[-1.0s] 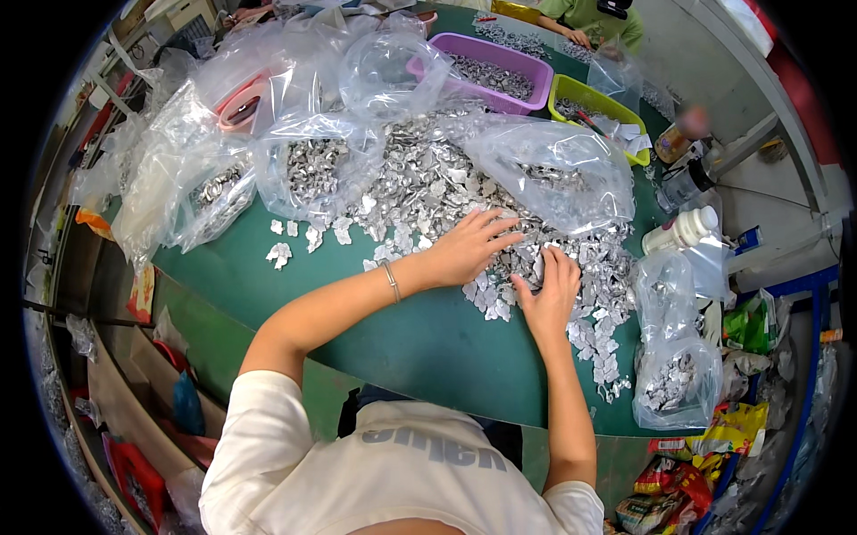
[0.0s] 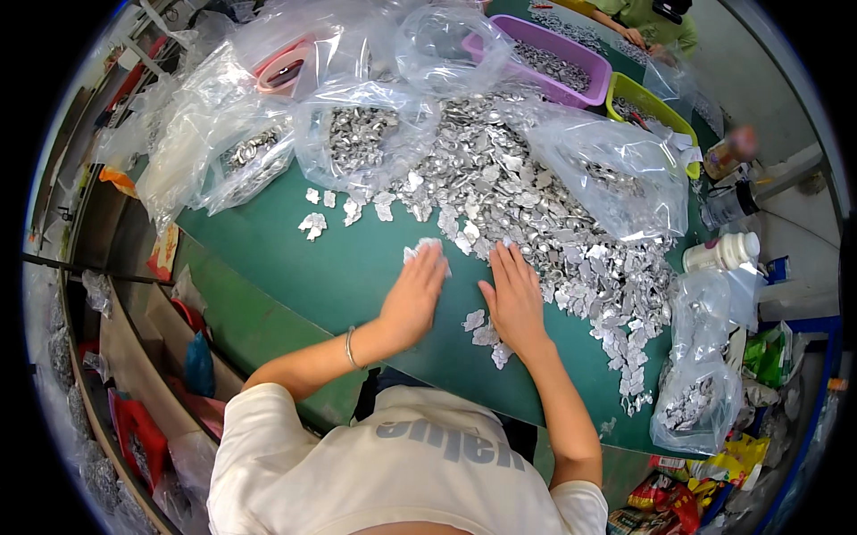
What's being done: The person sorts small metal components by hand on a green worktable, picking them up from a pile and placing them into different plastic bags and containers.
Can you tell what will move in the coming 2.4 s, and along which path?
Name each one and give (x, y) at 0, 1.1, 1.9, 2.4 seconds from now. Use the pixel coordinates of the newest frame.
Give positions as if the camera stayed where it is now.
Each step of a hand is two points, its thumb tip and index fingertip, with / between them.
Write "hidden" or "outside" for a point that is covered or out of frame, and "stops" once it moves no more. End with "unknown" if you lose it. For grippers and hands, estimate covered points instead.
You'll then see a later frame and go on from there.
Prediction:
bunch of flat silver metal pieces: (426, 253) (465, 314) (488, 329) (488, 329)
small silver metal piece: hidden (503, 290) (450, 263) (417, 246)
left hand: (434, 292)/(443, 261) (437, 307)/(464, 294) (494, 303)/(512, 296) (419, 259)/(429, 239)
right hand: (485, 287)/(498, 255) (517, 295)/(522, 281) (527, 295)/(533, 288) (423, 255)/(424, 244)

